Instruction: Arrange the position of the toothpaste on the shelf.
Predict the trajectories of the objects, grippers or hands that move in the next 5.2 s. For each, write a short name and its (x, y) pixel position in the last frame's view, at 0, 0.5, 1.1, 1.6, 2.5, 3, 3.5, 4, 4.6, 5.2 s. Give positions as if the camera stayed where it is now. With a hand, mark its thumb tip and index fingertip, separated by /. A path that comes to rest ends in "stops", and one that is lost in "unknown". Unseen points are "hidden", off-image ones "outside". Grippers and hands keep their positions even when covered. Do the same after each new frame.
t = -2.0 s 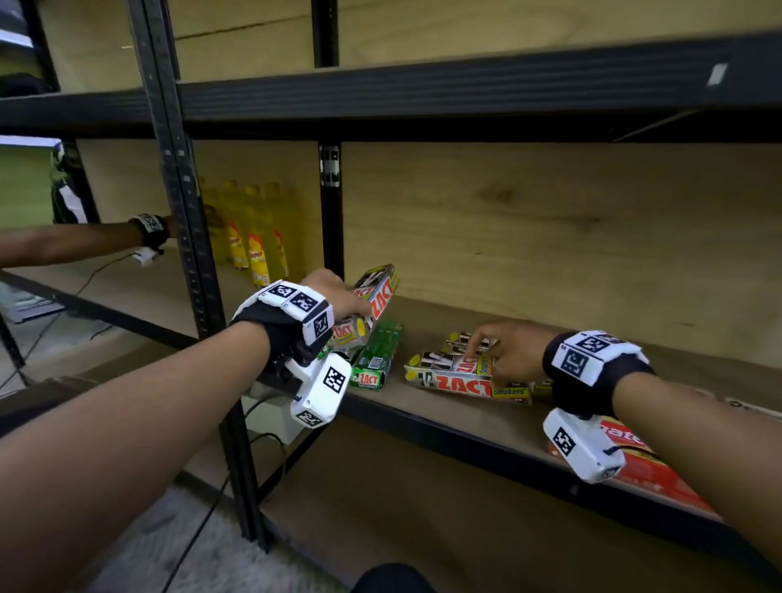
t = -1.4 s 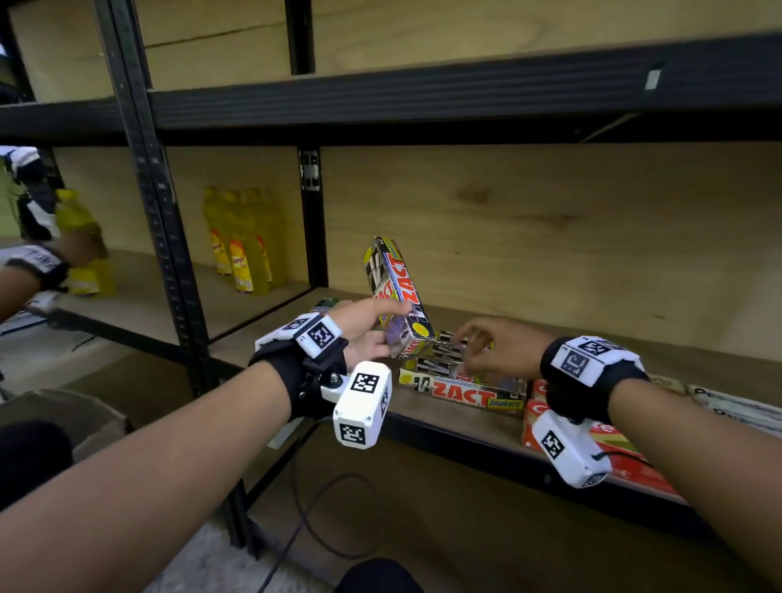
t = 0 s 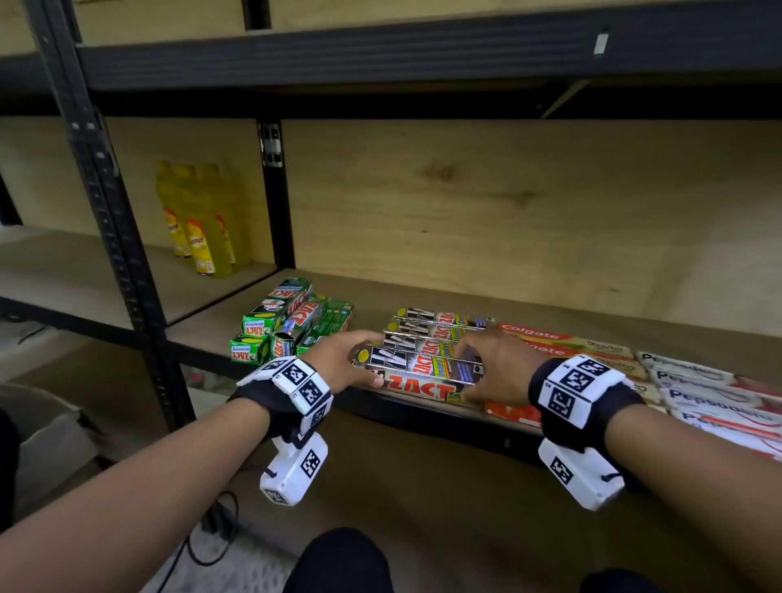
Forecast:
black Zact Smokers toothpaste box: (418, 369) (422, 377) (429, 382) (436, 386) stops
green Zact toothpaste box: (330, 322) (330, 322) (330, 322) (330, 322) hidden hidden (311, 336) (298, 313) (328, 294) (341, 293)
green Zact toothpaste box: (257, 342) (257, 342) (257, 342) (257, 342) (257, 342) (257, 342) (268, 323) (271, 321) (262, 312) (274, 331)
green Zact toothpaste box: (277, 304) (277, 304) (273, 301) (229, 308) (208, 305) (205, 300) stops
green Zact toothpaste box: (297, 325) (297, 325) (278, 319) (271, 336) (224, 314) (222, 310) (243, 292) stops
left hand: (382, 382)/(384, 335) (372, 358)/(369, 337) (279, 311)/(268, 298) (226, 316)/(223, 305) (209, 305)/(205, 308) (215, 297)/(207, 306) (283, 334)/(271, 316) (270, 342)/(272, 322) (237, 285)/(245, 296) (240, 353)/(247, 316)
right hand: (460, 397)/(455, 361) (414, 361)/(420, 350) (278, 344)/(296, 321) (260, 338)/(272, 328) (225, 305)/(234, 294) (254, 297)/(250, 287) (343, 325)/(313, 325) (315, 330)/(298, 305) (324, 280)/(336, 245) (338, 283)/(351, 258)

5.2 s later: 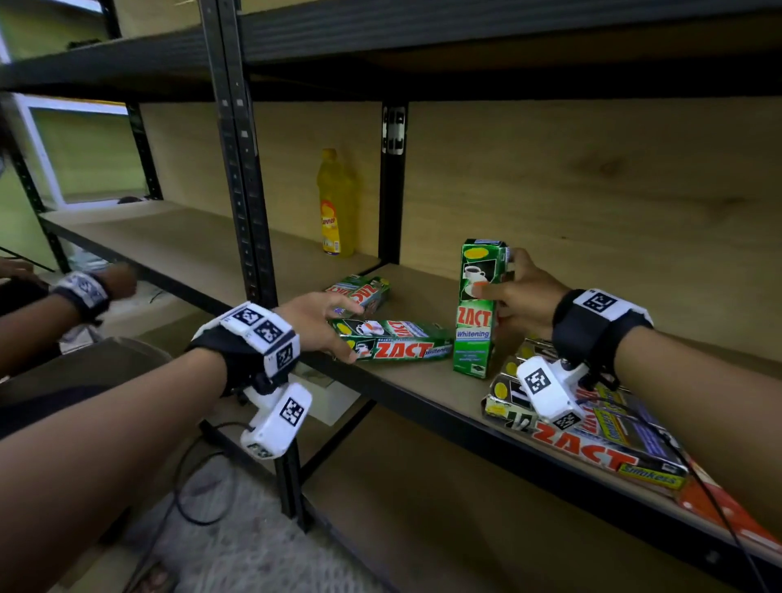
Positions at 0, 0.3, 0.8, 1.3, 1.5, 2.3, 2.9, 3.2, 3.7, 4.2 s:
green Zact toothpaste box: (479, 308) (476, 303) (461, 298) (433, 324) (431, 333) (464, 324) (466, 318) (461, 316) stops
green Zact toothpaste box: (393, 341) (392, 343) (399, 353) (419, 359) (420, 358) (453, 344) (457, 341) (455, 329) stops
green Zact toothpaste box: (345, 290) (345, 290) (345, 290) (345, 290) (345, 290) (345, 290) (345, 290) (332, 294) (313, 300) (313, 305)
green Zact toothpaste box: (368, 296) (368, 296) (368, 296) (368, 296) (368, 296) (368, 296) (368, 296) (357, 301) (341, 309) (343, 282)
left hand: (357, 362)/(364, 318) (344, 377)/(366, 326) (342, 371)/(371, 324) (371, 368)/(371, 311) (382, 365)/(373, 309) (409, 332)/(422, 302) (416, 332)/(423, 306) (397, 303)/(400, 297) (314, 316)/(317, 289) (327, 317)/(321, 301)
right hand: (472, 294)/(487, 264) (465, 290)/(483, 237) (442, 292)/(424, 242) (418, 328)/(406, 292) (418, 335)/(404, 315) (474, 355)/(462, 320) (499, 347)/(502, 315) (479, 346)/(484, 324) (364, 326)/(338, 294) (366, 292)/(355, 275)

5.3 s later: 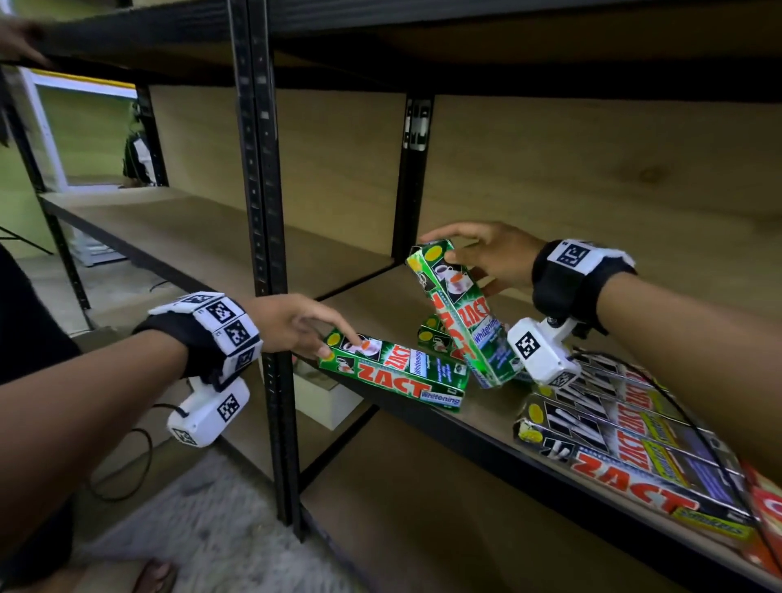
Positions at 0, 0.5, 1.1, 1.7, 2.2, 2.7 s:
green Zact toothpaste box: (395, 369) (430, 384) (442, 387) (449, 385) (456, 386) (485, 422)
green Zact toothpaste box: (464, 314) (458, 326) (456, 354) (466, 359) (469, 360) (521, 403)
left hand: (330, 354)/(358, 342) (365, 355)/(395, 346) (383, 363)/(397, 326) (420, 379)/(429, 338) (428, 382)/(431, 341) (490, 409)/(485, 399)
right hand: (446, 252)/(423, 243) (435, 274)/(413, 268) (439, 335)/(421, 330) (519, 348)/(490, 342) (528, 353)/(501, 339) (663, 421)/(633, 429)

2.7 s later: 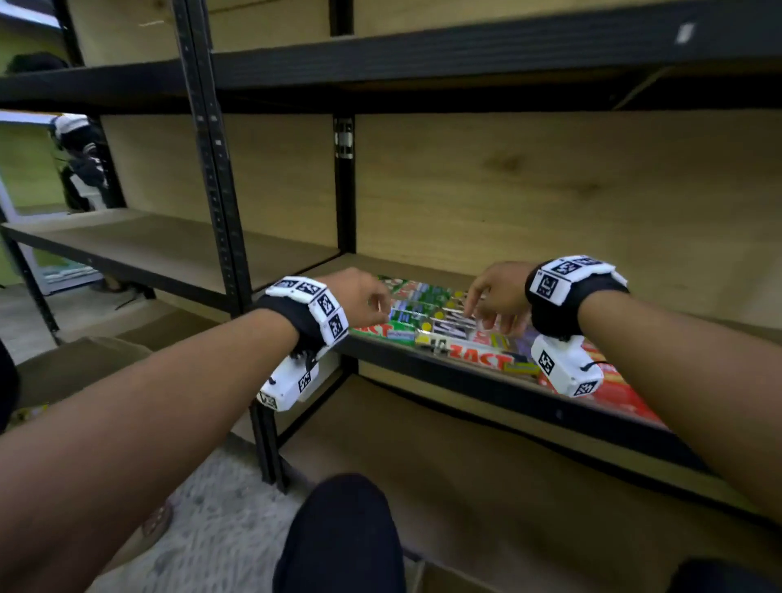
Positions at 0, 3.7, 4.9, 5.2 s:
empty cardboard box: hidden hidden (201, 429) (195, 469)

